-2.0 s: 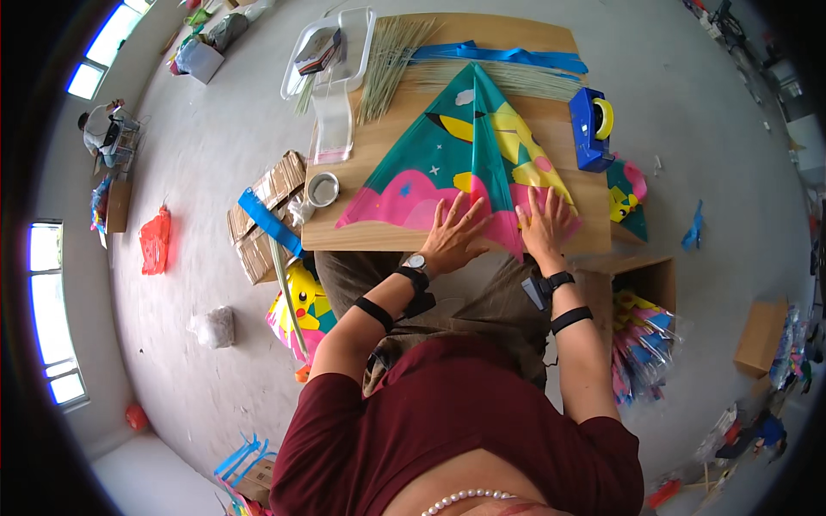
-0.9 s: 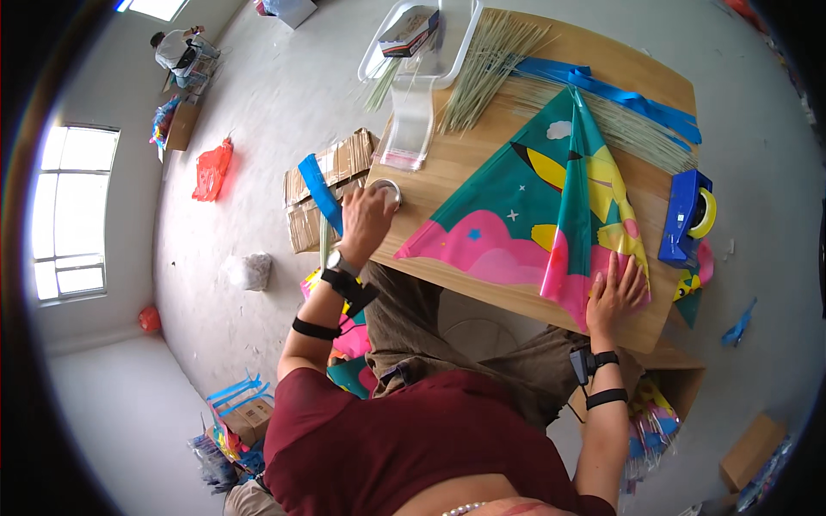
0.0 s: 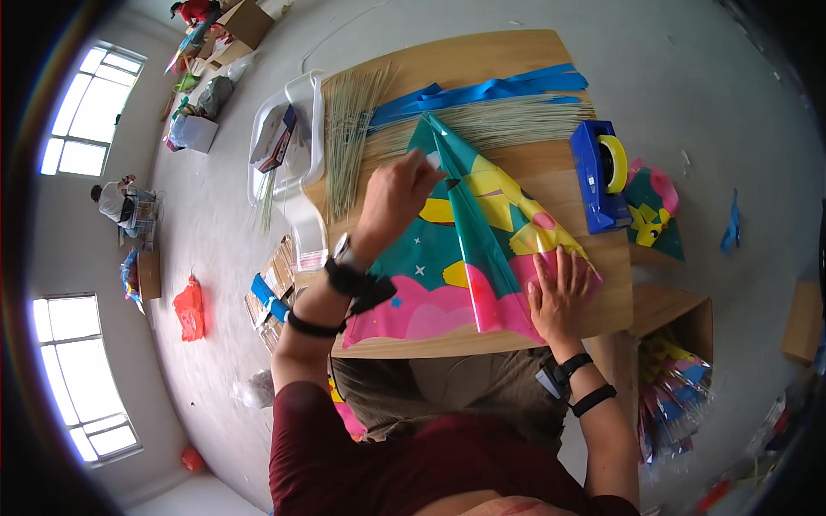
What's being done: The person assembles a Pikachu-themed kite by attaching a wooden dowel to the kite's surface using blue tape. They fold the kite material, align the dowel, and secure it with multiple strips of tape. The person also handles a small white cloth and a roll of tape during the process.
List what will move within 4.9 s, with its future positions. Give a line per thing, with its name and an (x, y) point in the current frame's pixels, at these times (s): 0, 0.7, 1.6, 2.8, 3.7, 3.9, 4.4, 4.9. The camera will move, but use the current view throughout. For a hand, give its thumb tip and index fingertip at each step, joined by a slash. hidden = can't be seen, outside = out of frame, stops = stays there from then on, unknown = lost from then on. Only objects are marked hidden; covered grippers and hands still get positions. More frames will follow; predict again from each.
blue ribbon strip: hidden (501, 86) (496, 61) (480, 55) (232, 180) (361, 386) (440, 432) (467, 429)
blue ribbon strip: hidden (501, 86) (496, 61) (480, 55) (232, 180) (361, 386) (440, 432) (467, 429)
left hand: (438, 173)/(427, 176) (496, 88)/(488, 80) (482, 64)/(475, 70) (467, 49)/(461, 45) (193, 192)/(215, 202) (359, 386)/(368, 367) (421, 431)/(415, 422) (462, 452)/(467, 432)
right hand: (535, 284)/(542, 254) (532, 288)/(538, 256) (531, 288)/(538, 256) (530, 288)/(538, 255) (531, 267)/(544, 239) (516, 298)/(547, 248) (437, 444)/(428, 408) (487, 431)/(497, 426)

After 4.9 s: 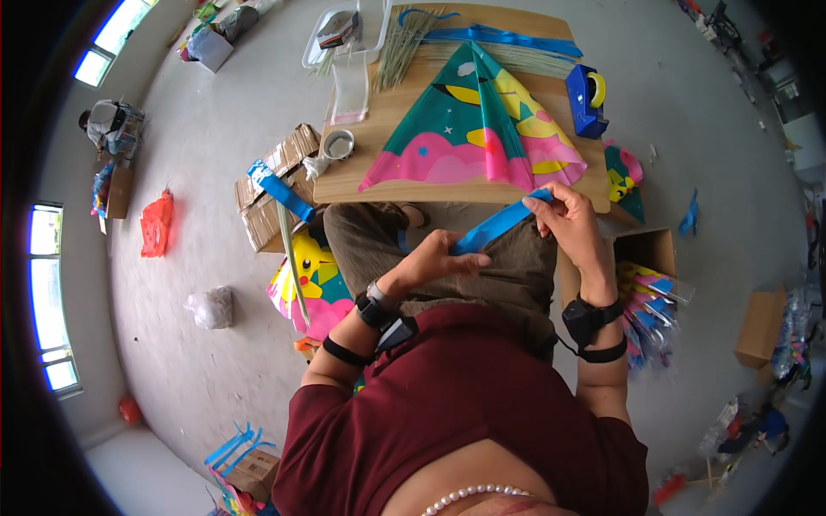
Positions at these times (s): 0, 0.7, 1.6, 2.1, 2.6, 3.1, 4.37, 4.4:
blue ribbon strip: (497, 224) (506, 201) stops
blue ribbon strip: (497, 224) (504, 203) (448, 186) (490, 206) (494, 198) stops
left hand: (486, 262)/(484, 256) (502, 217)/(518, 226) (460, 201)/(474, 200) (500, 220)/(500, 221) (504, 210)/(503, 214) stops
right hand: (525, 202)/(529, 208) (529, 169)/(520, 184) (513, 196)/(514, 205) (513, 200)/(513, 210) (525, 193)/(522, 197) (539, 199)/(538, 193) (533, 209)/(531, 191) (531, 210)/(529, 191)

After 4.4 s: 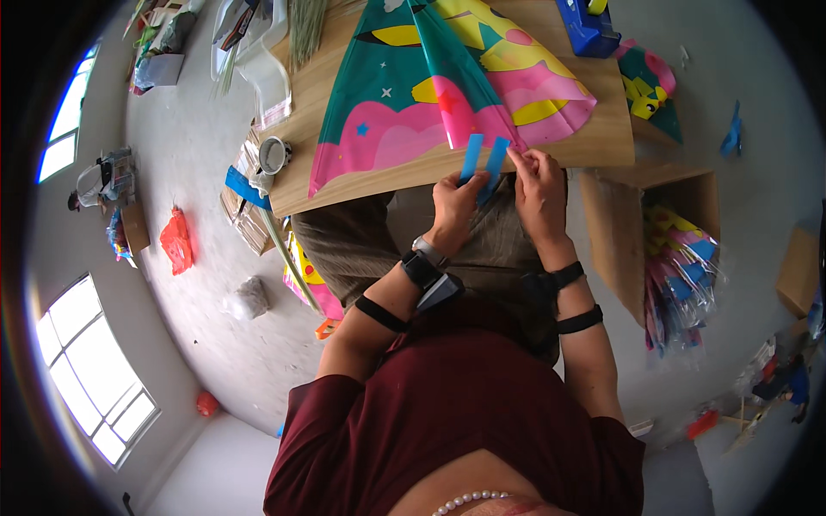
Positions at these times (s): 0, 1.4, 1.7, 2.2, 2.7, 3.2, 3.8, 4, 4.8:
blue ribbon strip: (471, 159) (467, 158) (461, 156) (506, 184) stops
left hand: (483, 173)/(485, 178) (480, 173)/(481, 178) (481, 174)/(479, 177) (471, 193)/(489, 169) (473, 187)/(496, 165) stops
right hand: (522, 174)/(514, 150) (517, 176)/(507, 149) (516, 174)/(508, 149) (519, 175)/(507, 149) (523, 177)/(509, 149) (536, 166)/(538, 134) (531, 164)/(523, 139) stops

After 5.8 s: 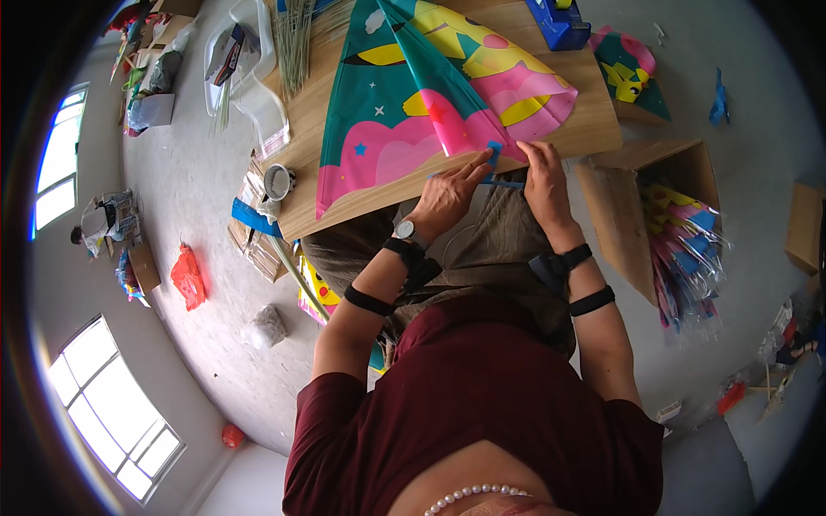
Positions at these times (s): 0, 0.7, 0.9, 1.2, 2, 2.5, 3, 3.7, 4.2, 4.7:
right hand: (532, 164)/(521, 141) (517, 172)/(501, 149) (518, 171)/(500, 150) (518, 170)/(500, 150) (517, 169)/(500, 148) (518, 169)/(501, 148) (524, 171)/(502, 148) (579, 19)/(578, 21) (580, 16)/(585, 23) (586, 31)/(585, 35)

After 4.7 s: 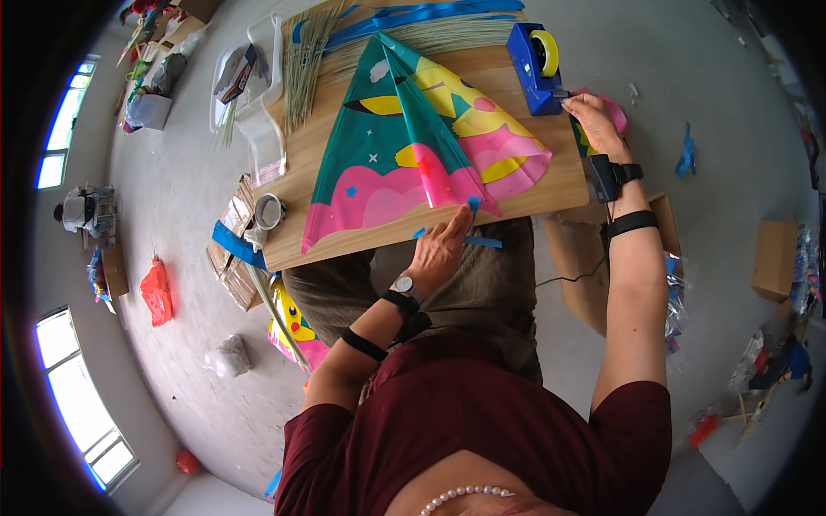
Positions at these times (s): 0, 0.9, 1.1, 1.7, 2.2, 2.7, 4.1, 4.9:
piece of clear tape: (561, 95) (539, 149) (494, 192) (479, 200) stops
right hand: (565, 97)/(564, 101) (553, 147)/(543, 147) (510, 188)/(498, 188) (493, 200)/(478, 201) (490, 201)/(477, 202) (488, 200)/(476, 202) (481, 208)/(479, 199) (483, 210)/(481, 194)

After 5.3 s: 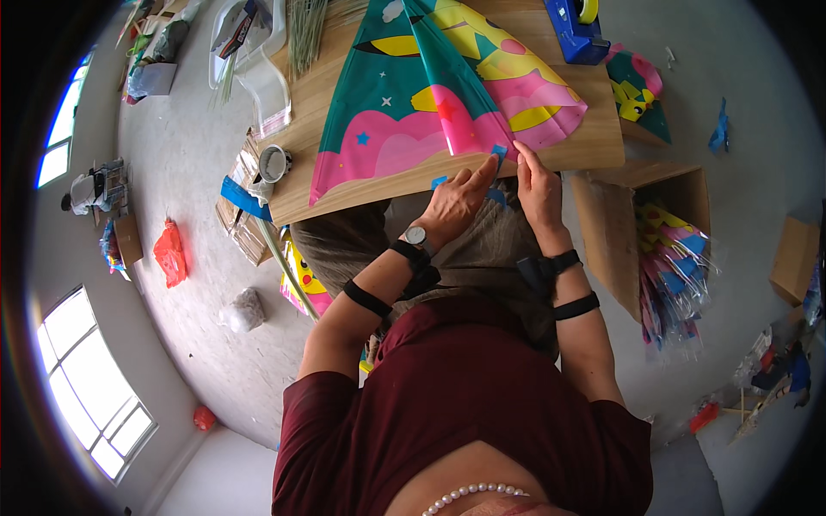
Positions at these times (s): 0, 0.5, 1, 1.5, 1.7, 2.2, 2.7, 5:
blue ribbon strip: (498, 155) (499, 155) (499, 154) (499, 154) (499, 155) (500, 155) (497, 153) (459, 188)
blue ribbon strip: (496, 196) (496, 197) (496, 197) (496, 197) (496, 197) (497, 197) (496, 197) (350, 189)
left hand: (472, 196)/(493, 166) (471, 196)/(494, 165) (475, 195)/(495, 162) (470, 195)/(494, 165) (471, 194)/(495, 165) (471, 194)/(495, 164) (473, 196)/(494, 166) (351, 196)/(365, 201)
right hand: (520, 159)/(519, 143) (522, 172)/(524, 151) (522, 175)/(523, 151) (522, 177)/(522, 152) (522, 176)/(523, 152) (521, 173)/(525, 150) (514, 180)/(506, 141) (364, 193)/(339, 180)

